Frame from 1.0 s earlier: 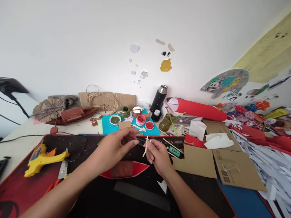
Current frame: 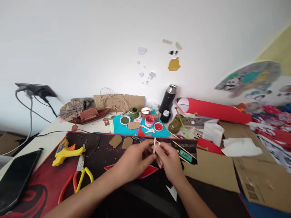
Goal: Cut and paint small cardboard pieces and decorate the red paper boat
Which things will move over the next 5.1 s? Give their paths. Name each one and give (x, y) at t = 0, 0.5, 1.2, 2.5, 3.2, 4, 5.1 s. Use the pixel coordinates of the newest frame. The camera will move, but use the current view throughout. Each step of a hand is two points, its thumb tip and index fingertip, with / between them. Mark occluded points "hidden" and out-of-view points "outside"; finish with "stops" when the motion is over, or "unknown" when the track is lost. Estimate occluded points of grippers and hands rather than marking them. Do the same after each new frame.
short wooden stick: (154, 146) (156, 149) (154, 153) (156, 158) (151, 158) (148, 164) (147, 161)
short wooden stick: (156, 152) (158, 151) (156, 157) (161, 149) (156, 152) (151, 166) (149, 161)
left hand: (154, 157)/(160, 146) (152, 158)/(161, 140) (154, 165)/(159, 141) (156, 173)/(162, 143) (150, 168)/(158, 144) (148, 175)/(156, 149) (149, 156)/(147, 157)
right hand: (154, 145)/(153, 153) (155, 146)/(154, 153) (158, 148)/(151, 152) (157, 149)/(152, 154) (153, 154)/(147, 160) (149, 163)/(146, 169) (146, 160)/(143, 166)

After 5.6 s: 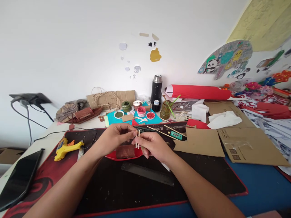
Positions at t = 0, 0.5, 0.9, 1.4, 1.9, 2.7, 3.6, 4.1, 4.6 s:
short wooden stick: (136, 141) (136, 141) (134, 144) (134, 138) (134, 133) (131, 131) (136, 131) (133, 135) (135, 135)
short wooden stick: (139, 140) (138, 141) (137, 145) (135, 138) (135, 134) (134, 132) (138, 132) (135, 136) (137, 135)
left hand: (141, 133)/(138, 137) (140, 134)/(138, 138) (140, 140)/(138, 142) (137, 134)/(135, 137) (138, 130)/(135, 132) (134, 125)/(129, 128) (137, 125)/(135, 130) (134, 130)/(132, 136) (134, 135)/(135, 140)
right hand: (134, 137)/(132, 145) (133, 139)/(132, 148) (131, 143)/(132, 151) (133, 139)/(130, 146) (134, 139)/(134, 149) (136, 133)/(129, 142) (138, 132)/(137, 141) (136, 136)/(134, 143) (139, 133)/(136, 139)

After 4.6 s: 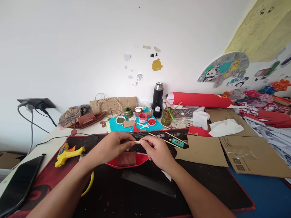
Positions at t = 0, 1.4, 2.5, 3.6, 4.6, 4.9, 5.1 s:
short wooden stick: (137, 142) (140, 134) (129, 134) (121, 154) (124, 154) stops
short wooden stick: (139, 142) (143, 137) (139, 142) hidden hidden hidden hidden
red paper boat with brown canopy: (127, 160) (127, 160) (127, 160) (129, 156) stops
left hand: (136, 142)/(136, 147) (139, 134)/(139, 133) (131, 125)/(128, 130) (126, 149)/(126, 152) (123, 153)/(123, 149) (125, 154)/(124, 151) (124, 154)/(124, 153)
right hand: (140, 140)/(138, 145) (145, 133)/(144, 138) (143, 144)/(142, 147) (136, 151)/(134, 145) (136, 150)/(135, 144) (134, 151)/(134, 144) (135, 153)/(133, 145)

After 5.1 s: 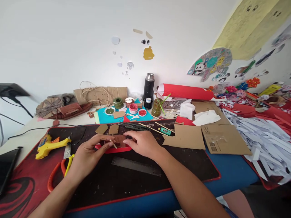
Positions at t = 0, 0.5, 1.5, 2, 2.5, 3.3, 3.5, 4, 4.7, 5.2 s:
left hand: (114, 142)/(114, 142) (113, 142)/(115, 140) (114, 138)/(116, 136) (114, 138)/(117, 136) (115, 140)/(117, 138) (115, 141)/(117, 139) (115, 141)/(117, 139) (115, 142)/(116, 139) (115, 142)/(116, 139) (110, 140)/(108, 136)

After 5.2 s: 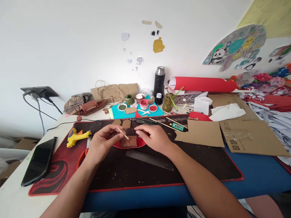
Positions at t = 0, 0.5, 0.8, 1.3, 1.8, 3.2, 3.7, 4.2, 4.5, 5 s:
short wooden stick: (124, 134) (134, 122) (135, 122) (138, 124) (138, 125) (133, 120) (127, 120) (127, 145) (128, 144) hidden
short wooden stick: hidden hidden hidden hidden hidden (141, 129) (141, 137) hidden hidden hidden
left hand: (124, 133)/(121, 130) (135, 122)/(131, 120) (136, 122)/(133, 122) (135, 124)/(137, 124) (134, 126)/(137, 125) (129, 123)/(131, 124) (122, 122)/(125, 123) (123, 146)/(122, 149) (124, 144)/(123, 149) (124, 145)/(126, 145)
right hand: (137, 131)/(133, 131) (139, 128)/(136, 129) (143, 124)/(140, 126) (143, 125)/(139, 126) (143, 125)/(139, 126) (143, 123)/(139, 125) (134, 140)/(134, 135) (136, 136)/(136, 132) stops

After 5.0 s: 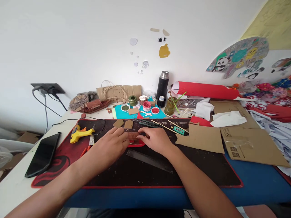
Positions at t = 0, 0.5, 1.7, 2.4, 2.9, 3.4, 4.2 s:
left hand: (126, 144)/(128, 144) (126, 143)/(131, 143) (128, 140)/(137, 136) (127, 140)/(136, 136) (128, 140)/(133, 139) (127, 141)/(131, 142) (128, 142)/(134, 139)

